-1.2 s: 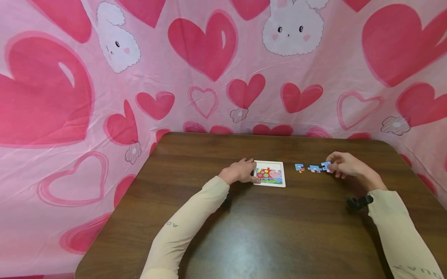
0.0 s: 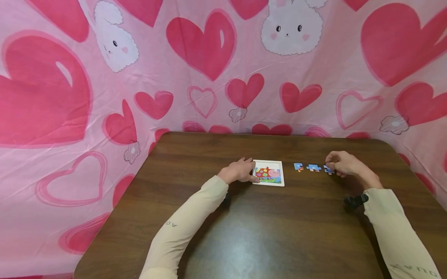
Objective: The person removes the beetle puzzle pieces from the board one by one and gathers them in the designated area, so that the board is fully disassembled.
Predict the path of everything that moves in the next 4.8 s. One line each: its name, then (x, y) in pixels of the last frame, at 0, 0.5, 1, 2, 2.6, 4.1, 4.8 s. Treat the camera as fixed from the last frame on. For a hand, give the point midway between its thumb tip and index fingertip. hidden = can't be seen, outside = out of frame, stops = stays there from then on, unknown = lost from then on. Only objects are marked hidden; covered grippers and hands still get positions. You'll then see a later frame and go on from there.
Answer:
right hand: (329, 166) (318, 163) (305, 161) (278, 166) (268, 169) (262, 172) (260, 173)

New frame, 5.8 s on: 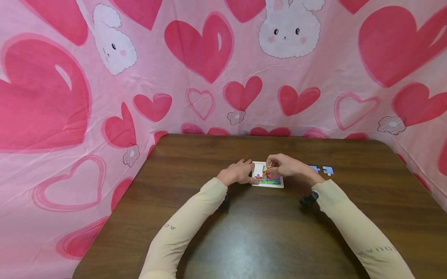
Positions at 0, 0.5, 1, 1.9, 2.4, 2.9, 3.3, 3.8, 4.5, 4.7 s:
red spotted edge puzzle piece: (266, 170) (279, 169) (289, 172) (303, 175) stops
right hand: (269, 172) (282, 171) (291, 173) (305, 176) (305, 175) (301, 171) (289, 168) (276, 170) (271, 175) (270, 174)

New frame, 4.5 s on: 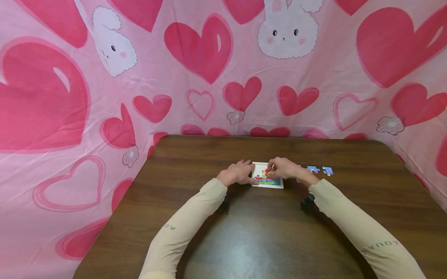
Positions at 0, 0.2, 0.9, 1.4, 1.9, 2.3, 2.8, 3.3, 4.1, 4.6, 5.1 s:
red and yellow puzzle piece: (266, 174) (266, 174) (267, 172) (266, 172) (266, 171) (267, 170) (277, 170) (292, 171) (305, 173) (314, 177) (317, 180)
right hand: (269, 176) (269, 176) (269, 174) (268, 173) (267, 174) (270, 172) (281, 170) (297, 170) (311, 174) (318, 176) (319, 178)

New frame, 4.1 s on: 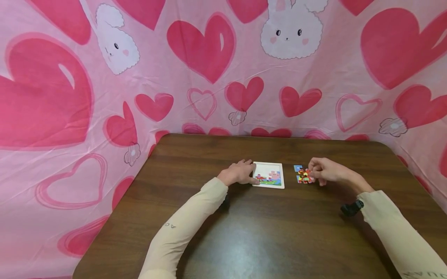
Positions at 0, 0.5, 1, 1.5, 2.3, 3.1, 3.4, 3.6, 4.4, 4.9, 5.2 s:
red and yellow puzzle piece: (307, 174) (315, 178) (318, 181) stops
right hand: (312, 175) (319, 178) (320, 180) (310, 176) (285, 171) (280, 178) stops

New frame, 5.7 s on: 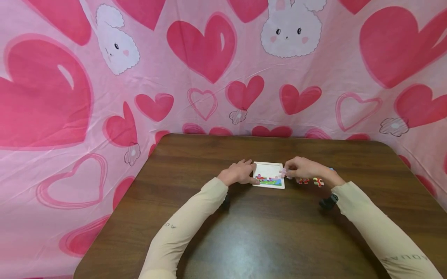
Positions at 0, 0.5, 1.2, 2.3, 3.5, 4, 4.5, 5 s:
pink puzzle piece: (284, 173) (297, 172) (317, 174) (331, 179) stops
right hand: (288, 177) (300, 177) (319, 177) (335, 180) (324, 175) (306, 171) (289, 173) (278, 176)

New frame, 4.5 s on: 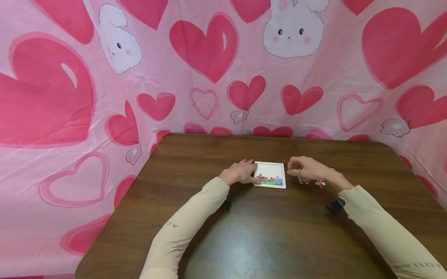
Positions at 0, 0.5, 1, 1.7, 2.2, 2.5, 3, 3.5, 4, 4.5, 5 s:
green and pink corner puzzle piece: (262, 180) (262, 180) (262, 180) (262, 180) (261, 179) (263, 179) (264, 178) (271, 175) (285, 178) (300, 183) (308, 191)
right hand: (291, 174) (279, 176) (269, 178) (266, 181) (266, 181) (265, 179) (267, 178) (275, 175) (289, 178) (303, 181) (310, 189)

